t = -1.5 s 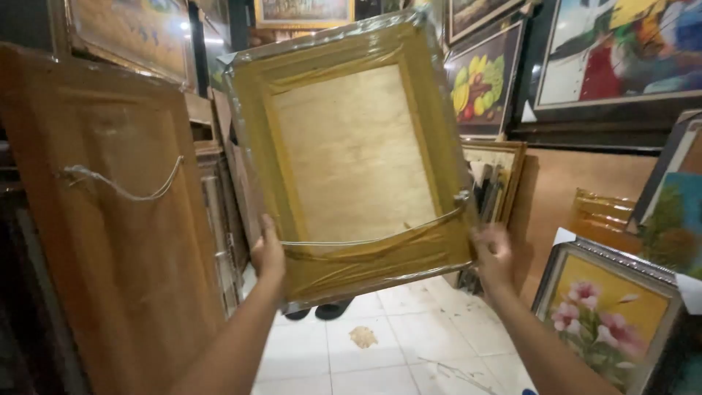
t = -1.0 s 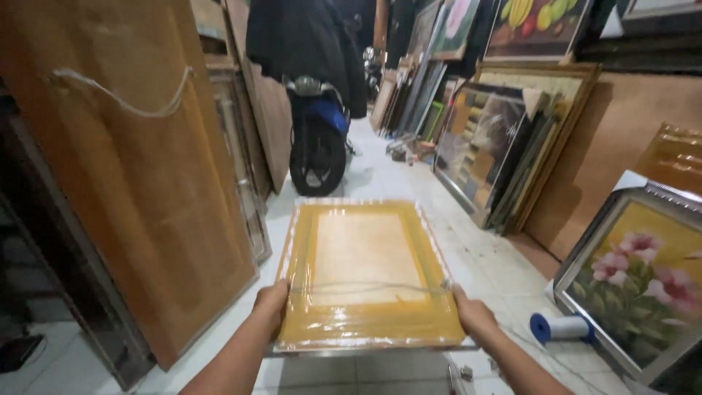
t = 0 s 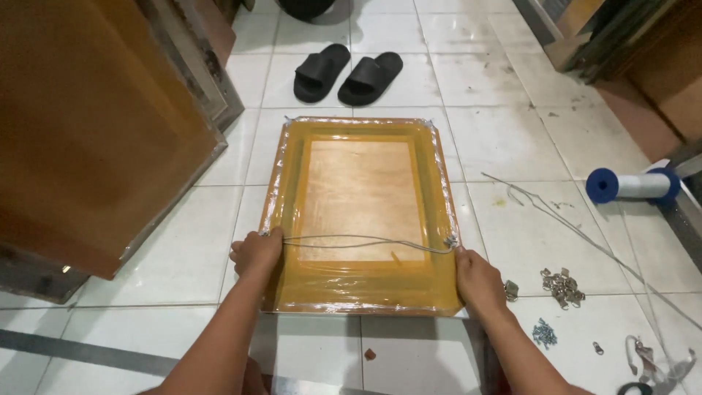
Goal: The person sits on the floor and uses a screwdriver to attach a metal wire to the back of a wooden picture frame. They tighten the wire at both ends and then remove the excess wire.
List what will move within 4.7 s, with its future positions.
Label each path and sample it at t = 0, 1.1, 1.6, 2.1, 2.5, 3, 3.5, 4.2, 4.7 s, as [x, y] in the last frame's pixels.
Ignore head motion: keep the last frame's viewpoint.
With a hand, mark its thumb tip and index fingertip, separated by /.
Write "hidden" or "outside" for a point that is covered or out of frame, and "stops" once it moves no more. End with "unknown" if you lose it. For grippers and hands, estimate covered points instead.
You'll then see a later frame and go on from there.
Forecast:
wooden picture frame with hanging wire: [362, 206] [354, 225] [355, 226] [353, 221] [355, 221] [358, 212] [356, 214] stops
screwdriver with clear and red handle: hidden hidden [492, 339] [499, 297] [511, 242] [525, 221] [479, 229] stops
left hand: [279, 232]/[258, 240] [298, 305]/[268, 276] [326, 313]/[305, 272] [338, 309]/[320, 264] [405, 311]/[403, 264] [440, 282]/[431, 249] [426, 276]/[422, 270] [439, 288]/[440, 258] [435, 316]/[404, 264]
right hand: [459, 248]/[456, 260] [449, 318]/[452, 290] [480, 360]/[506, 348] [482, 325]/[506, 329] [528, 258]/[533, 248] [541, 216]/[560, 204] [480, 226]/[495, 204] [469, 221]/[492, 212] [461, 198]/[474, 241]

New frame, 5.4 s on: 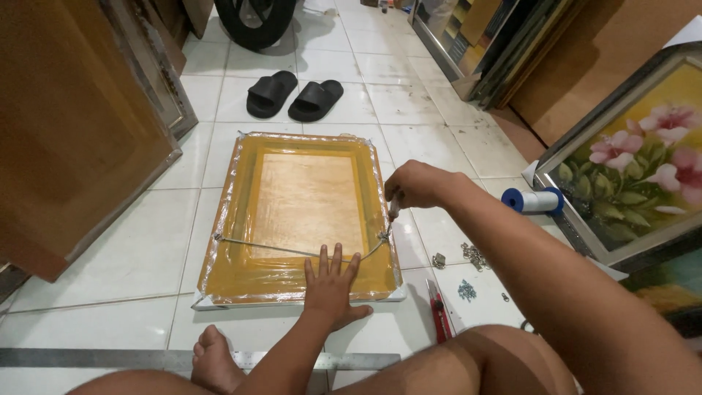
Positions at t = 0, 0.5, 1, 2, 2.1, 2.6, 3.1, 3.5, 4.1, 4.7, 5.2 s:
screwdriver with clear and red handle: [394, 208] [400, 209] [400, 210] [395, 215] [397, 213] [395, 210] [390, 223] [398, 214] [395, 212] [402, 212] [393, 214]
right hand: [404, 200]/[390, 201] [377, 197]/[403, 150] [394, 212]/[411, 205] [366, 186]/[403, 156] [392, 214]/[400, 200] [398, 212]/[388, 205] [360, 218]/[372, 149] [394, 221]/[412, 208] [397, 209]/[385, 199] [397, 194]/[413, 198] [394, 213]/[386, 217]

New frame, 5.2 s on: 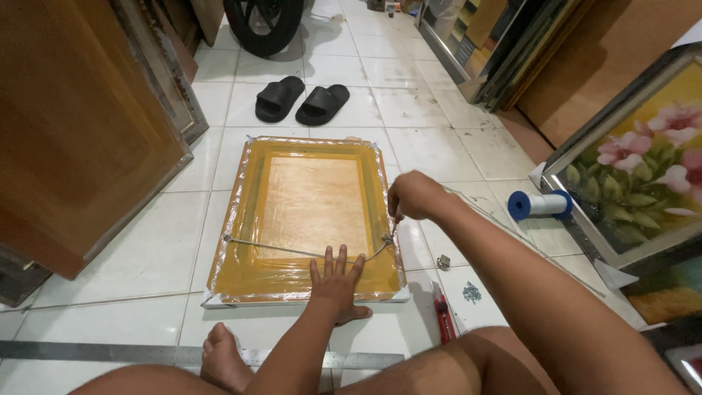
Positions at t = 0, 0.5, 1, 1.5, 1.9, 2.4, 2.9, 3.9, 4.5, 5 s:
right hand: [398, 213]/[390, 217] [398, 195]/[424, 198] [397, 216]/[392, 214] [392, 188]/[421, 203] [404, 209]/[407, 205] [384, 221]/[389, 158] [412, 202]/[417, 208] [399, 212]/[411, 204] [395, 213]/[379, 180] [393, 211]/[407, 204]

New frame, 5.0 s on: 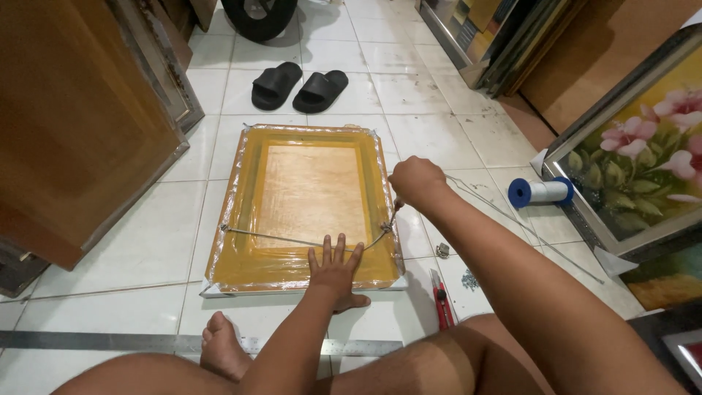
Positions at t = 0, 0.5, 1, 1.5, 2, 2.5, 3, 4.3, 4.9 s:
right hand: [392, 199]/[406, 192] [393, 203]/[387, 198] [395, 200]/[418, 188] [397, 203]/[393, 192] [396, 193]/[404, 185] [400, 195]/[397, 192] [392, 183]/[412, 179] [398, 197]/[393, 198] [404, 197]/[408, 190]

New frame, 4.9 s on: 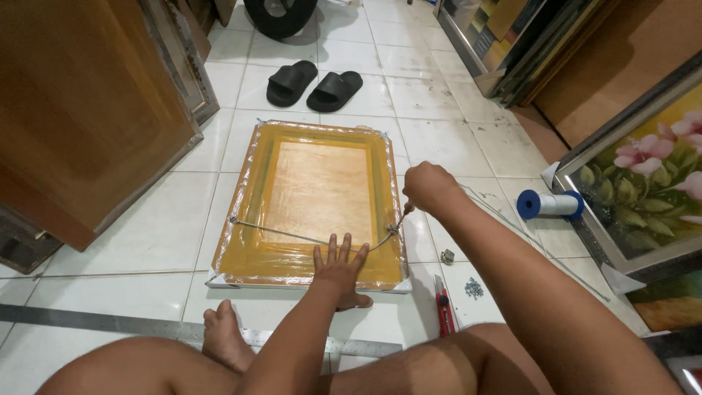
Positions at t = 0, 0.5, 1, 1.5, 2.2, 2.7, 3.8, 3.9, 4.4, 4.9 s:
screwdriver with clear and red handle: [408, 207] [402, 208] [397, 213] [414, 207] [410, 210] [420, 207] stops
left hand: [371, 304]/[366, 246] [373, 303]/[367, 245] [368, 292]/[367, 244] [383, 295]/[377, 247] stops
right hand: [412, 201]/[417, 195] [396, 201]/[398, 165] [377, 193]/[385, 181] [416, 207]/[429, 201] [390, 206]/[404, 146] [427, 201]/[430, 200] [431, 200]/[418, 204] [426, 199]/[411, 193] [422, 189]/[440, 197] [425, 200]/[411, 189]

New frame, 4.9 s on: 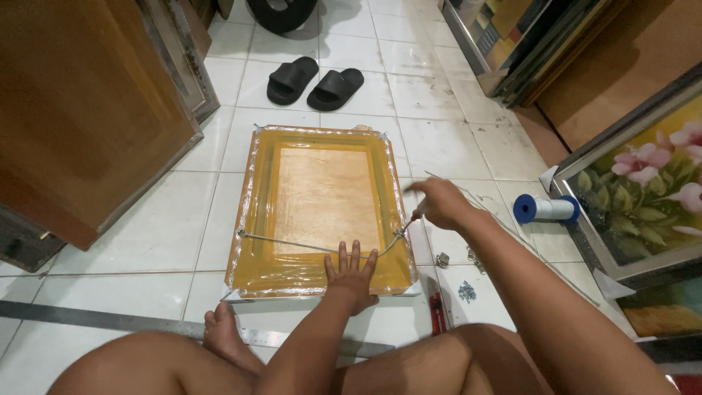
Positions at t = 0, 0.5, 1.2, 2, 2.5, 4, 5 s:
right hand: [421, 208]/[407, 196] [412, 210]/[421, 207] [415, 213]/[420, 176] [416, 206]/[411, 199] [418, 200]/[429, 205] [415, 212]/[409, 205] [440, 211]/[424, 207]

